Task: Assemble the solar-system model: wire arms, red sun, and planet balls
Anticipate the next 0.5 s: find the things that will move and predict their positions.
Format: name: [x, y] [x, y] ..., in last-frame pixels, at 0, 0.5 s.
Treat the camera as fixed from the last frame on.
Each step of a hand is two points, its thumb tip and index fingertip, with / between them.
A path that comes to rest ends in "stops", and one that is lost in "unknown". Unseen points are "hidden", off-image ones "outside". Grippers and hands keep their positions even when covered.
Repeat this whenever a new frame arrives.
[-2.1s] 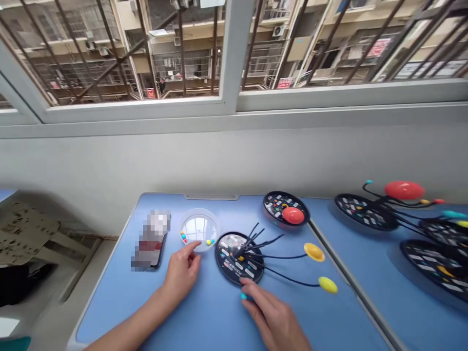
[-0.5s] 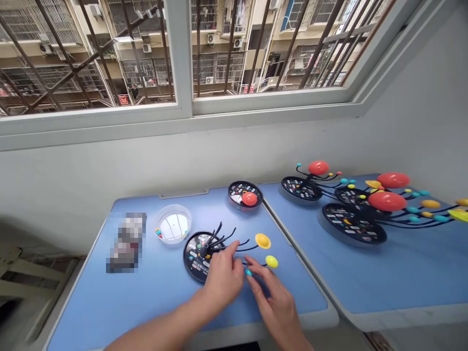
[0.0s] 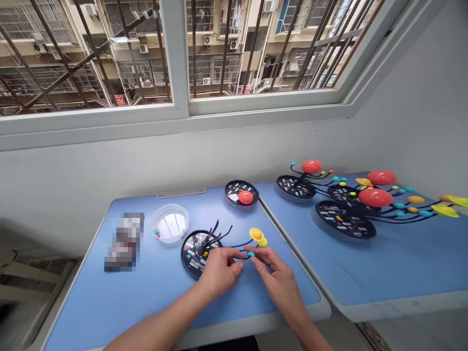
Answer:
small teal planet ball: [252, 254] [258, 265]
left hand: [241, 265]/[248, 258] [247, 273]/[256, 270]
right hand: [251, 256]/[247, 251] [256, 267]/[255, 263]

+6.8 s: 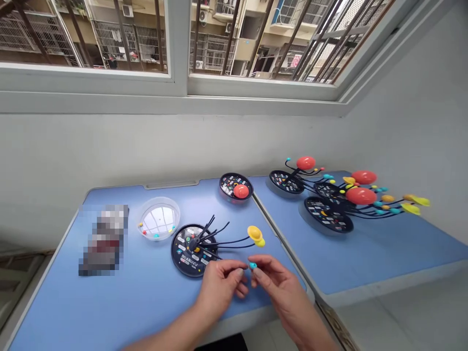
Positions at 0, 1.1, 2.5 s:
small teal planet ball: [253, 266] [241, 264] [234, 237]
left hand: [250, 269]/[251, 268] [249, 264]/[249, 269] [184, 282]/[199, 275]
right hand: [253, 267]/[248, 261] [247, 267]/[246, 268] [252, 284]/[242, 276]

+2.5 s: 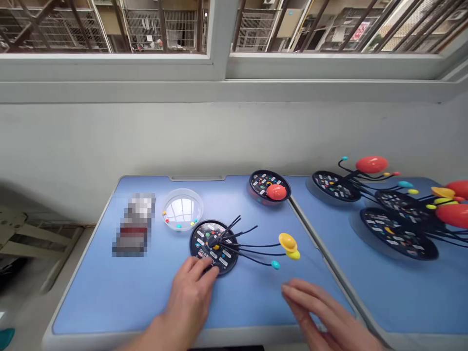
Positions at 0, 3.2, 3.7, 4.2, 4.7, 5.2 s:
black solar-system base with wire arms: [214, 247] [228, 245] stops
small yellow planet ball: [192, 223] [192, 223] [195, 225] [234, 279] [308, 306] [293, 264]
left hand: [210, 279]/[226, 275] [188, 226]/[190, 229] [189, 224]/[193, 228] [237, 285]/[234, 287] [283, 299]/[275, 309] [283, 265]/[286, 262]

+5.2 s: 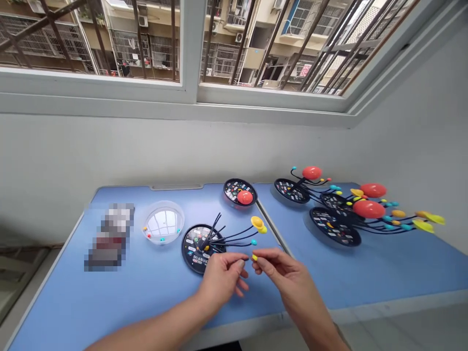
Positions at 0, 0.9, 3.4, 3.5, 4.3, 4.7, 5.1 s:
small yellow planet ball: [254, 257] [247, 257] [244, 238] stops
larger teal planet ball: [162, 239] [162, 239] hidden hidden hidden hidden [200, 261]
left hand: [247, 260]/[251, 258] [249, 257]/[258, 269] [170, 230]/[174, 235] [171, 231]/[174, 235] unknown

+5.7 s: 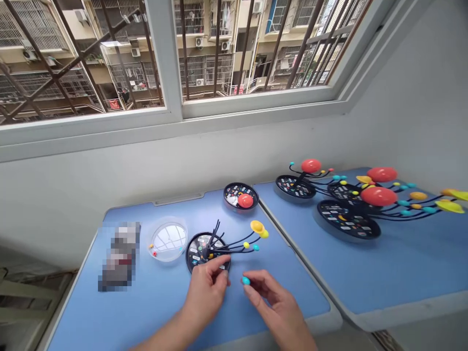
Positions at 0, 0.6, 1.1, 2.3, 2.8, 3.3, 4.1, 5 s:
larger teal planet ball: [246, 281] [242, 264] [241, 271] [246, 269] [244, 263] [245, 262] [245, 267] [250, 254]
left hand: [227, 274]/[231, 257] [220, 266]/[219, 241] [218, 255]/[211, 222] [227, 267]/[236, 253] [230, 266]/[242, 266] [230, 267]/[243, 279] [227, 273]/[242, 282] [226, 270]/[240, 275]
right hand: [244, 284]/[241, 282] [244, 269]/[237, 261] [243, 272]/[237, 269] [247, 272]/[240, 269] [237, 269]/[235, 263] [236, 270]/[234, 266] [232, 269]/[236, 277] [232, 260]/[234, 253]

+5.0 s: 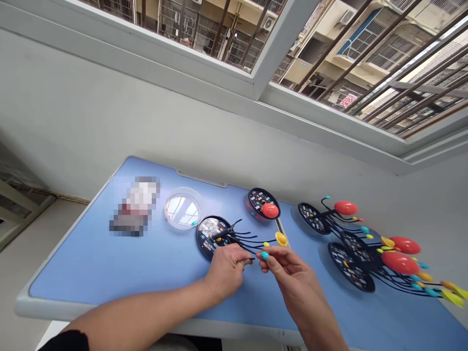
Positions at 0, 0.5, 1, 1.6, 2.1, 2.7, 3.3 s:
larger teal planet ball: [265, 255] [258, 256] [254, 257] [254, 245] stops
left hand: [243, 261]/[257, 270] [246, 259]/[260, 273] [243, 259]/[255, 274] [244, 255]/[254, 245] [235, 248]/[242, 233] [237, 241]/[239, 237] [238, 240]/[238, 224]
right hand: [265, 256]/[262, 251] [258, 257]/[255, 253] [255, 257]/[256, 264] [266, 267]/[260, 256] [253, 262]/[245, 246] [254, 253]/[246, 243] [253, 247]/[245, 237]

